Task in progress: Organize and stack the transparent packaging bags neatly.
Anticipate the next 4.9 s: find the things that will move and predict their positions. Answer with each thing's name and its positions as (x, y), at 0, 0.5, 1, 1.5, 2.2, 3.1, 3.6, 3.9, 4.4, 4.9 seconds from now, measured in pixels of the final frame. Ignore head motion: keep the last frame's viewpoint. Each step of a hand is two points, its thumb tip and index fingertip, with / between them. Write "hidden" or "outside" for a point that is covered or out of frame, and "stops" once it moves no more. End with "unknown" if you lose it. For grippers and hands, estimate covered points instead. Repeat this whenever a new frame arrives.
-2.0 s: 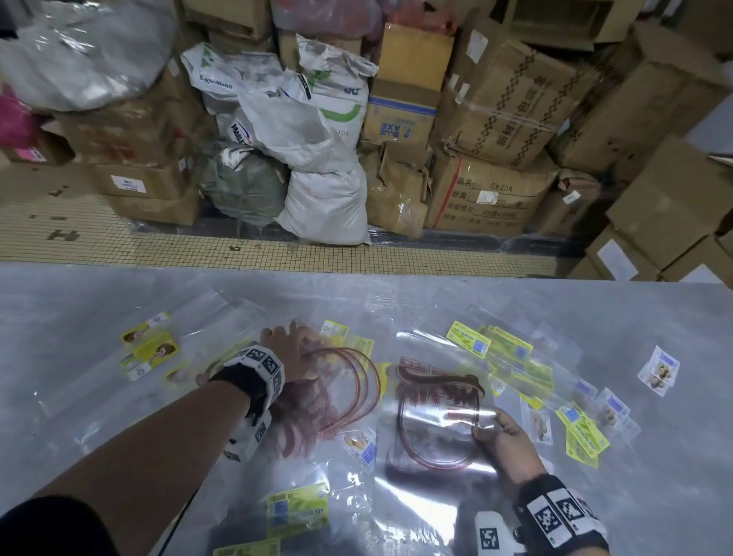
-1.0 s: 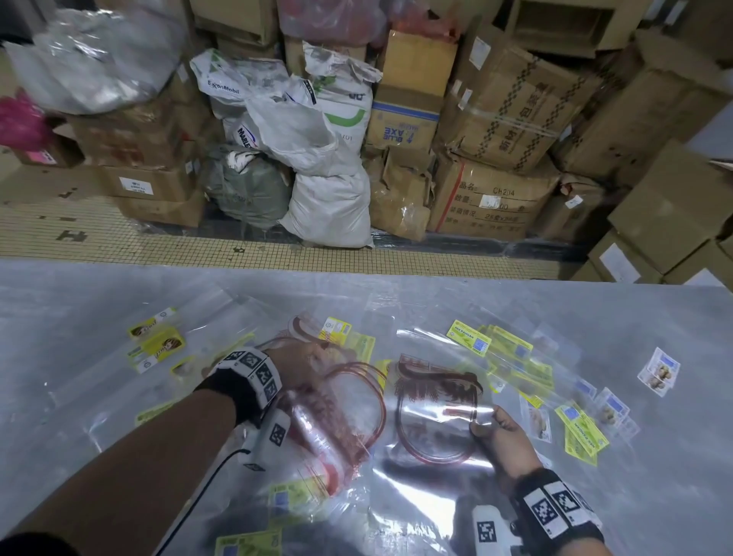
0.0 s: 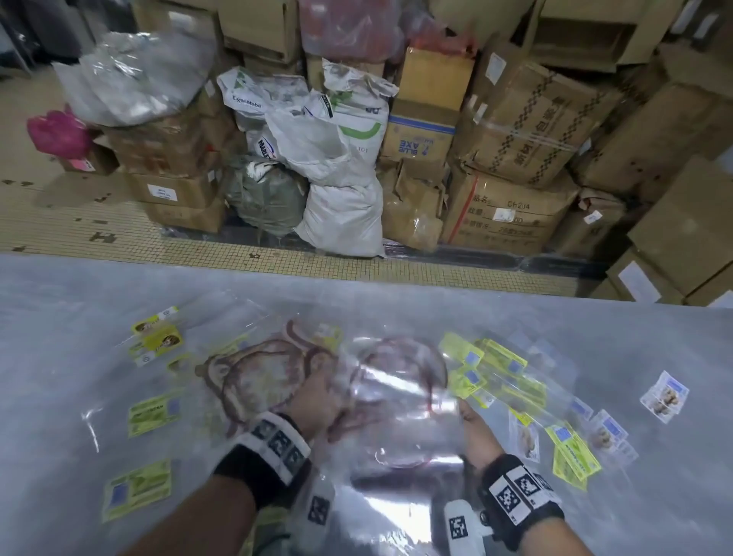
stack of clear bags with dark red print: (401, 430) (401, 437) (416, 425) (408, 417) (410, 403) (400, 411) (393, 421) (382, 411) (393, 409) (396, 414)
left hand: (356, 401)/(348, 391) (374, 424)/(336, 396) (390, 411)/(386, 414) (377, 405)/(367, 407) (375, 409)/(372, 380) (373, 397)/(373, 388) (319, 379)/(317, 385) (300, 389)/(303, 383) (297, 388)/(297, 402) (310, 397)/(299, 407)
right hand: (444, 429)/(435, 413) (430, 425)/(432, 409) (445, 417)/(444, 384) (439, 404)/(435, 374) (446, 409)/(444, 361) (444, 429)/(433, 397) (442, 411)/(436, 389) (462, 413)/(452, 398) (470, 384)/(470, 374) (464, 395)/(471, 352)

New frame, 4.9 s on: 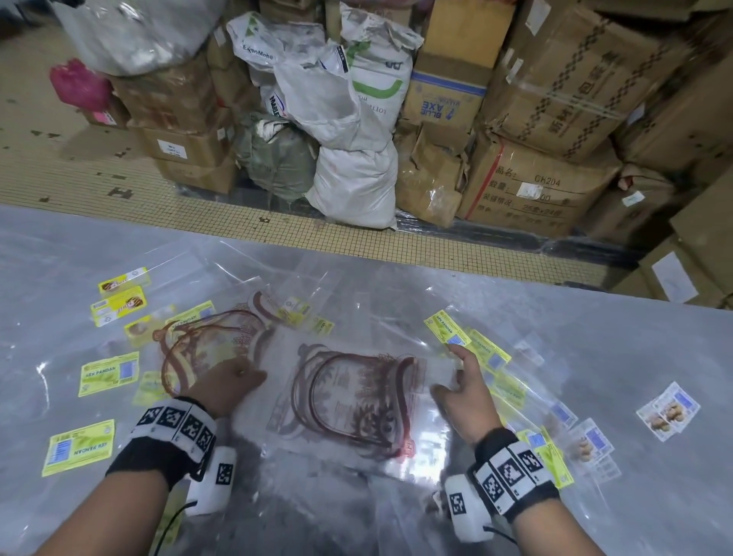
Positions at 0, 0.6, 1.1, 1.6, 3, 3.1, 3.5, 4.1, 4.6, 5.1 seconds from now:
stack of clear bags with dark red print: (352, 400) (346, 399) (347, 396) (348, 399) (354, 400) (358, 405) (359, 411) (392, 402) (363, 397) (349, 401)
few clear bags with red print: (214, 349) (214, 349) (214, 349) (214, 349) (214, 349) (214, 349) (216, 361) (229, 355) (208, 369) (202, 368)
left hand: (263, 373)/(253, 382) (259, 360)/(254, 361) (262, 373)/(253, 360) (266, 384)/(257, 369) (271, 393)/(273, 376) (278, 394)/(277, 375) (237, 362)/(235, 347) (239, 344)/(223, 306) (230, 341)/(211, 312) (231, 347)/(212, 319)
right hand: (429, 388)/(444, 342) (439, 396)/(444, 362) (437, 385)/(440, 366) (430, 394)/(432, 379) (440, 408)/(434, 385) (446, 416)/(437, 392) (452, 433)/(447, 413) (461, 475)/(457, 457) (403, 483)/(408, 482) (388, 492)/(389, 489)

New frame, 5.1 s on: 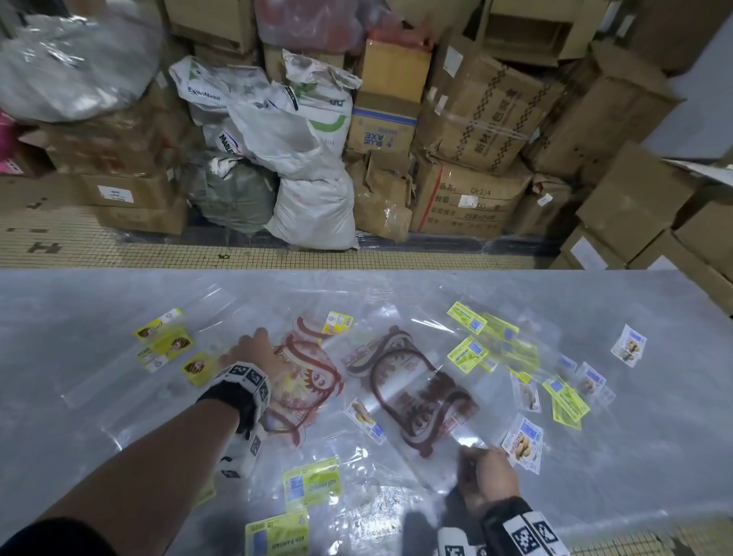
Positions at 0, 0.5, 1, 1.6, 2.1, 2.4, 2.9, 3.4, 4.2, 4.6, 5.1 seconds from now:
stack of clear bags with dark red print: (410, 390) (405, 382) (391, 386) (382, 386) (377, 379) (378, 377) (380, 373) (357, 389) stops
few clear bags with red print: (298, 381) (286, 346) (322, 311) (367, 371) hidden hidden hidden hidden hidden hidden hidden
left hand: (295, 365)/(266, 344) (254, 325)/(261, 328) (305, 337)/(305, 333) (357, 399)/(334, 379) (363, 417)/(320, 386) (383, 412)/(328, 382) (372, 422)/(328, 377) (343, 428)/(315, 401) (324, 403)/(295, 385) (320, 386)/(326, 388) (315, 411)/(309, 374)
right hand: (465, 454)/(468, 450) (455, 447)/(457, 443) (419, 444)/(431, 437) (429, 453)/(438, 443) (420, 439)/(439, 435) (422, 436)/(433, 427) (419, 442)/(428, 439) (407, 395)/(405, 404) (393, 395)/(396, 396) (398, 404)/(395, 390) (402, 394)/(400, 395)

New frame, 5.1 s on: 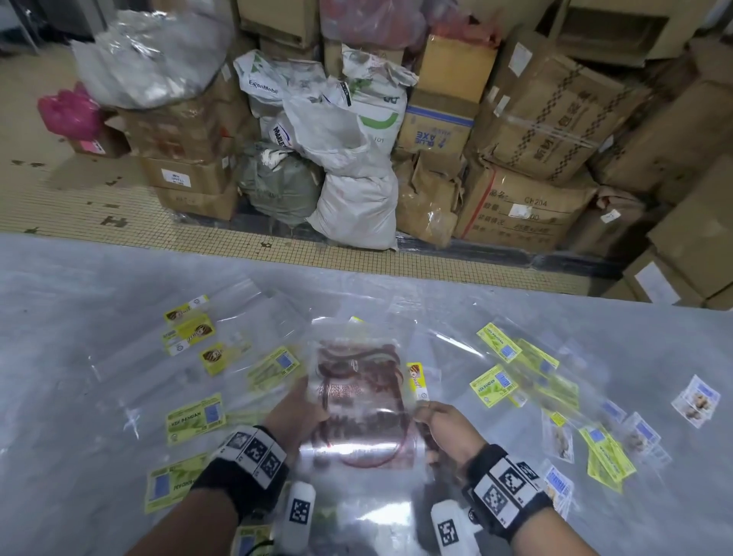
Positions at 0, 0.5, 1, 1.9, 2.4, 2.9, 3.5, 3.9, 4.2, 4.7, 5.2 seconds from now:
stack of clear bags with dark red print: (363, 405) (361, 400) (365, 383) (355, 380) (351, 398) (347, 380) (352, 396) stops
left hand: (320, 420)/(321, 381) (329, 395)/(332, 387) (327, 384)/(337, 375) (324, 372)/(325, 377) (300, 362)/(298, 366) (285, 362)/(292, 366) (300, 374)/(287, 378) (285, 366)/(272, 363) (280, 370)/(261, 356) (281, 371)/(273, 361) (289, 381)/(290, 369)
right hand: (415, 417)/(412, 418) (412, 409)/(411, 402) (400, 399)/(394, 378) (398, 410)/(391, 384) (410, 410)/(402, 397) (401, 397)/(422, 395) (433, 397)/(435, 375) (443, 407)/(437, 377) (435, 395)/(436, 371) stops

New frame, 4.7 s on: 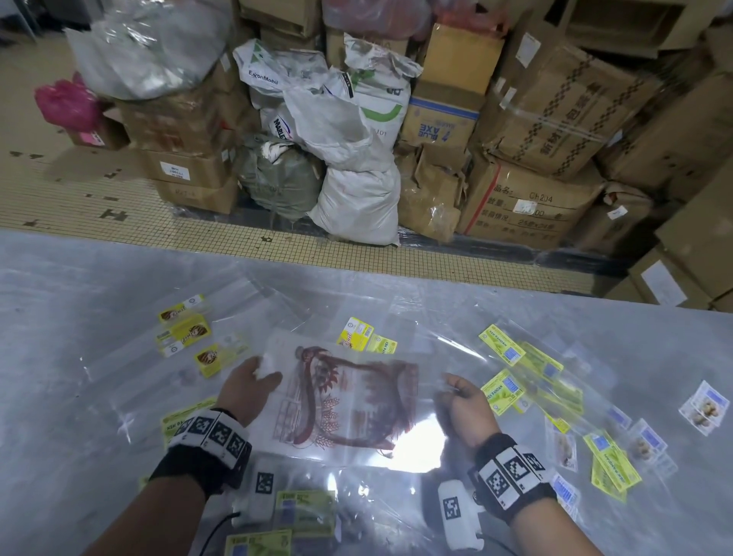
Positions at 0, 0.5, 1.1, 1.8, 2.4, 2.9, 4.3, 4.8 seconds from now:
stack of clear bags with dark red print: (352, 401) (351, 403) (368, 308) (363, 317) (359, 314) (352, 385) (351, 387) (358, 376)
left hand: (278, 374)/(270, 363) (286, 385)/(287, 372) (287, 308)/(291, 306) (287, 325)/(289, 319) (290, 310)/(294, 317) (287, 364)/(267, 355) (284, 383)/(280, 362) (277, 366)/(280, 349)
right hand: (440, 399)/(438, 379) (438, 400)/(436, 381) (449, 333)/(459, 327) (439, 340)/(445, 345) (449, 318)/(447, 315) (436, 369)/(433, 362) (431, 387)/(431, 371) (440, 390)/(441, 385)

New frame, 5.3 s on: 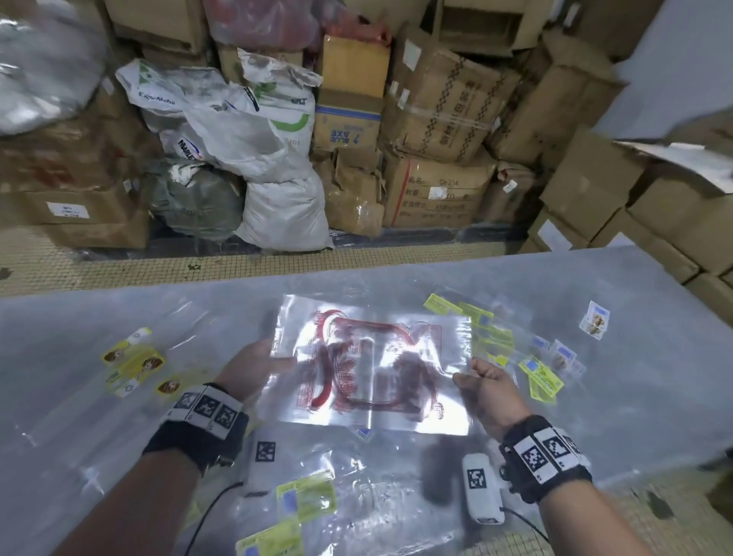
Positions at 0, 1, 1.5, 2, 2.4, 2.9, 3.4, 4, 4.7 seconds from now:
stack of clear bags with dark red print: (369, 367) (693, 422) outside (718, 355) outside (721, 361) (723, 361) (718, 359) (727, 358)
left hand: (300, 357)/(296, 357) (624, 385)/(607, 377) (663, 349)/(666, 350) (668, 311)/(664, 308) (690, 299)/(690, 302) (683, 303)/(680, 299) (693, 339)/(668, 325) (701, 344)/(682, 337) (716, 338)/(696, 342)
right hand: (457, 382)/(471, 379) outside outside outside outside outside outside/(719, 330) (732, 335)/(716, 326) outside/(720, 327)

